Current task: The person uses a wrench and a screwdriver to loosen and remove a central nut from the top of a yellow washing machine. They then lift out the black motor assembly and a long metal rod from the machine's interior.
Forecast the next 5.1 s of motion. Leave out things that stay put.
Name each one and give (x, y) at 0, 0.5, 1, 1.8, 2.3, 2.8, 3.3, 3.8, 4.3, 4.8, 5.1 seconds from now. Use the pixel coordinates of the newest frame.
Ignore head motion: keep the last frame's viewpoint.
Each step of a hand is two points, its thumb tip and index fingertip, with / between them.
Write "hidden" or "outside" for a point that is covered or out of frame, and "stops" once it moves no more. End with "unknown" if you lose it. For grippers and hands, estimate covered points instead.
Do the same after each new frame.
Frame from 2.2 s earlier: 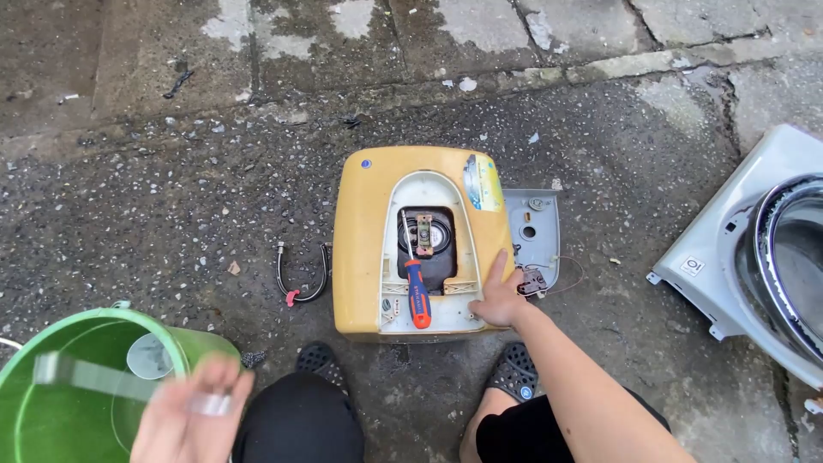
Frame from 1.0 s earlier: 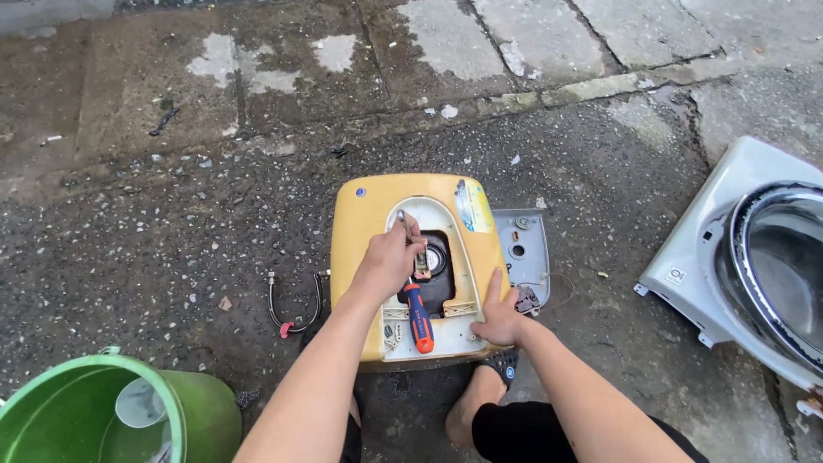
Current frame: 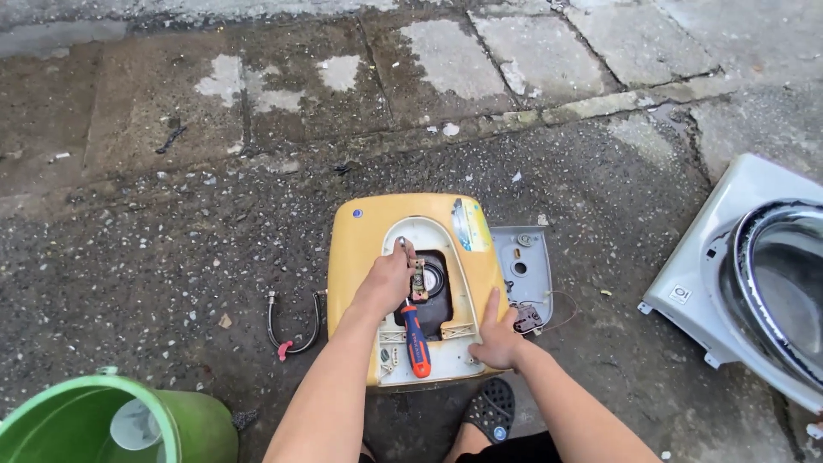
silver metal wrench: (406, 255) (410, 257) (426, 251) (432, 260) (428, 258) (426, 256) stops
left hand: (409, 271)/(407, 261) (414, 277)/(408, 251) (428, 258)/(428, 248) (427, 261)/(432, 259) (437, 259)/(427, 257) (417, 256)/(417, 266) (418, 256)/(421, 253) (425, 256)/(423, 244) (416, 258)/(422, 250) stops
right hand: (474, 346)/(497, 292) (446, 310)/(455, 271) (430, 276)/(426, 273) (427, 274)/(435, 284) (429, 274)/(437, 282) (425, 272)/(433, 284) (417, 269)/(422, 276) (416, 270)/(424, 274) stops

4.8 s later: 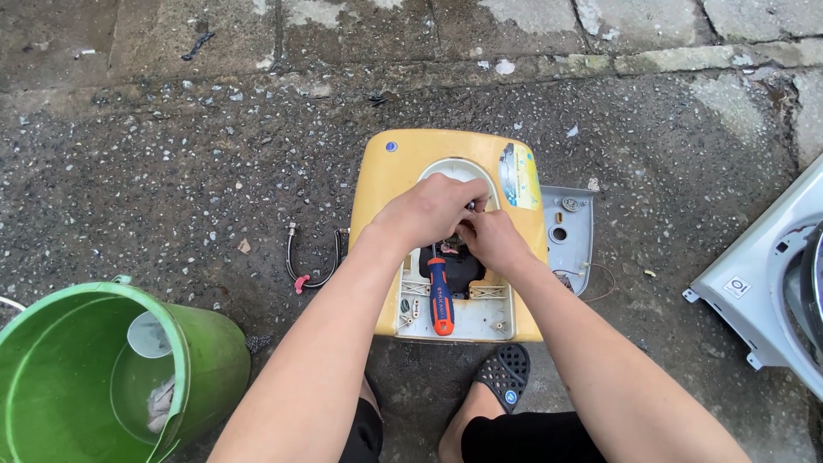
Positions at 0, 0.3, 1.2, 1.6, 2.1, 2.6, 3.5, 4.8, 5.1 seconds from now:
left hand: (464, 212)/(472, 207) (464, 214)/(470, 207) (471, 211)/(472, 199) (473, 210)/(458, 218) (461, 204)/(456, 208) (463, 213)/(465, 205) (476, 203)/(479, 194) (466, 215)/(470, 207) (465, 213)/(470, 203)

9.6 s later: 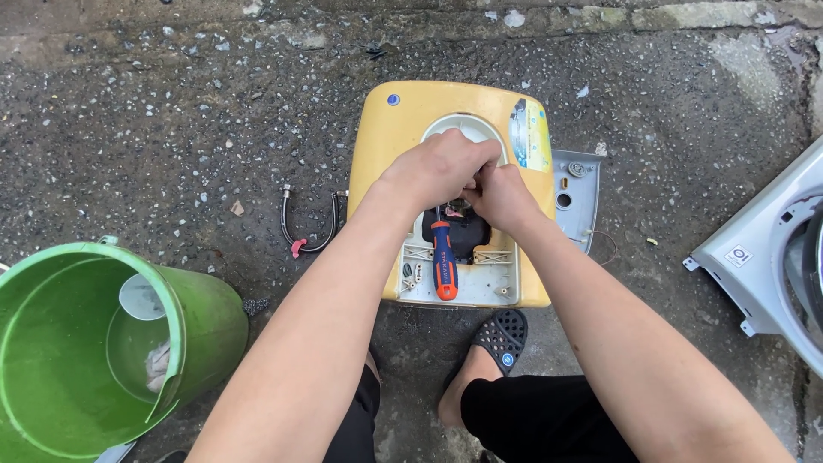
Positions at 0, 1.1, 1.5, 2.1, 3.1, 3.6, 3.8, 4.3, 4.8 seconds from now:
silver metal wrench: (473, 181) (477, 170) (472, 176) (473, 175) (473, 183) (485, 182) (485, 180) (485, 174) (484, 169)
left hand: (470, 183)/(479, 167) (477, 175)/(483, 165) (471, 181)/(473, 175) (469, 188)/(471, 173) (466, 187)/(470, 181) (479, 192)/(480, 176) (480, 179)/(483, 170) (471, 190)/(475, 183) (480, 178)/(483, 164)

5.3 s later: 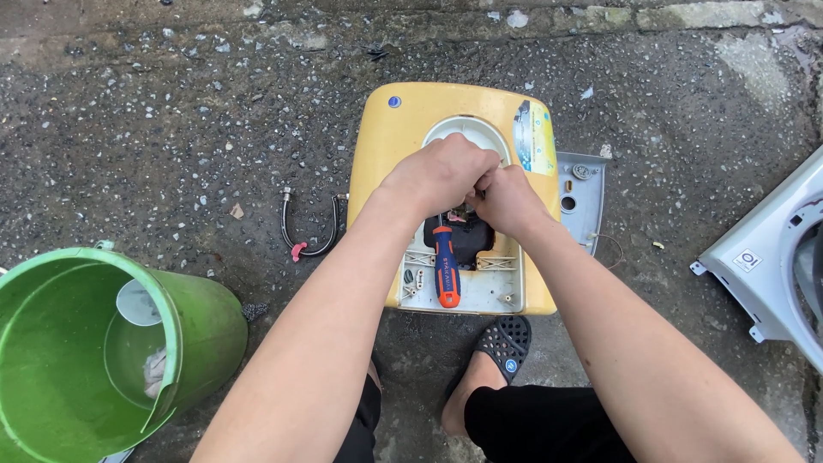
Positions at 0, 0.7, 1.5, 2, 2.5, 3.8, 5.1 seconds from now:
left hand: (467, 192)/(472, 185) (476, 170)/(478, 161) (468, 181)/(475, 179) (466, 180)/(467, 178) (472, 172)/(481, 175) (475, 169)/(476, 165) (469, 150)/(475, 148)
right hand: (471, 198)/(487, 204) (467, 200)/(472, 192) (471, 190)/(483, 192) (466, 191)/(478, 201) (472, 184)/(497, 190) (471, 188)/(487, 189) (475, 184)/(477, 191)

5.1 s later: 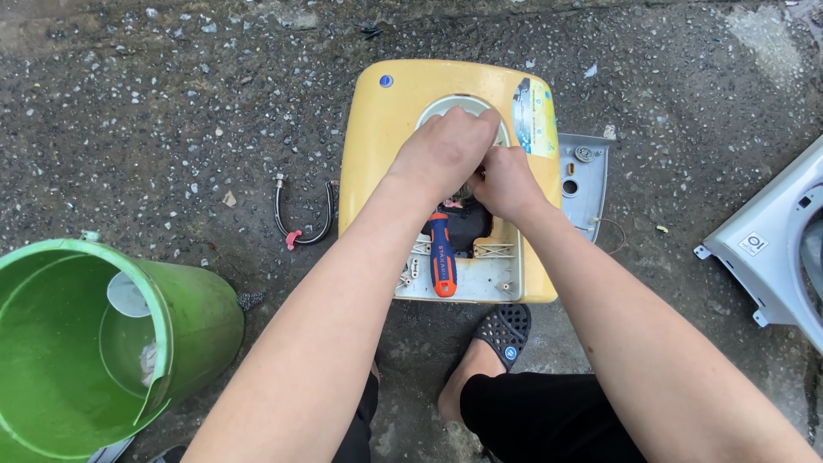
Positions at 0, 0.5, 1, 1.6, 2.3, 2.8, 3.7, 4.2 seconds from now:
left hand: (470, 139)/(476, 136) (465, 142)/(472, 145) (474, 150)/(468, 141) (475, 159)/(478, 158) (474, 156)/(470, 153) (475, 164)/(476, 166) (475, 164)/(470, 155) (472, 168)/(470, 163)
right hand: (476, 174)/(478, 181) (481, 175)/(473, 174) (478, 181)/(476, 182) (475, 179)/(491, 182) (471, 185)/(479, 188) stops

